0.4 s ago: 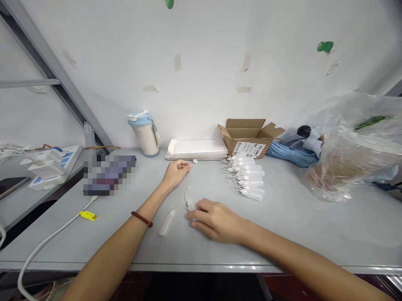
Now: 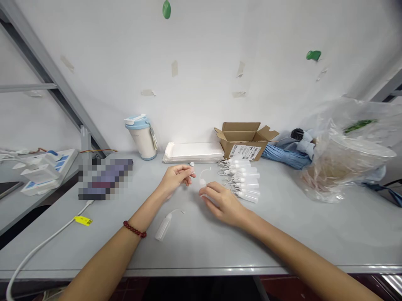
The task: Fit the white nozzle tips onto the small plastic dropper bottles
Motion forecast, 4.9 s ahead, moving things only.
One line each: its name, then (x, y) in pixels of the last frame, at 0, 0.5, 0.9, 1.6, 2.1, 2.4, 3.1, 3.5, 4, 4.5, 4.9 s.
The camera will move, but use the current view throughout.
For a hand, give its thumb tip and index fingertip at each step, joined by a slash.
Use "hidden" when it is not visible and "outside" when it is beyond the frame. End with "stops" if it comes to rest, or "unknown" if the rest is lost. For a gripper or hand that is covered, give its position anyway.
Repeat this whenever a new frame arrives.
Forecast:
small translucent dropper bottle: (203, 186) (204, 186) (209, 186) (212, 185) (212, 187) (214, 187) (213, 186) (212, 179) stops
white nozzle tip: (193, 173) (199, 179) (202, 182) (204, 182) (204, 184) (206, 186) (205, 184) (203, 179) stops
left hand: (195, 170)/(194, 172) (200, 178)/(204, 177) (203, 182)/(203, 188) (206, 183)/(206, 183) (208, 181)/(202, 193) (211, 188)/(206, 188) (211, 186)/(209, 190) (207, 178)/(204, 190) (208, 181)/(205, 190) (206, 179)/(203, 191) (208, 182)/(207, 188)
right hand: (206, 199)/(198, 197) (212, 200)/(205, 199) (215, 189)/(214, 190) (214, 183)/(215, 183) (213, 184)/(214, 183) (214, 182)/(218, 185) (214, 180)/(219, 185) (213, 181)/(212, 177) (214, 179)/(212, 185) (213, 181)/(212, 184) (215, 179)/(215, 187)

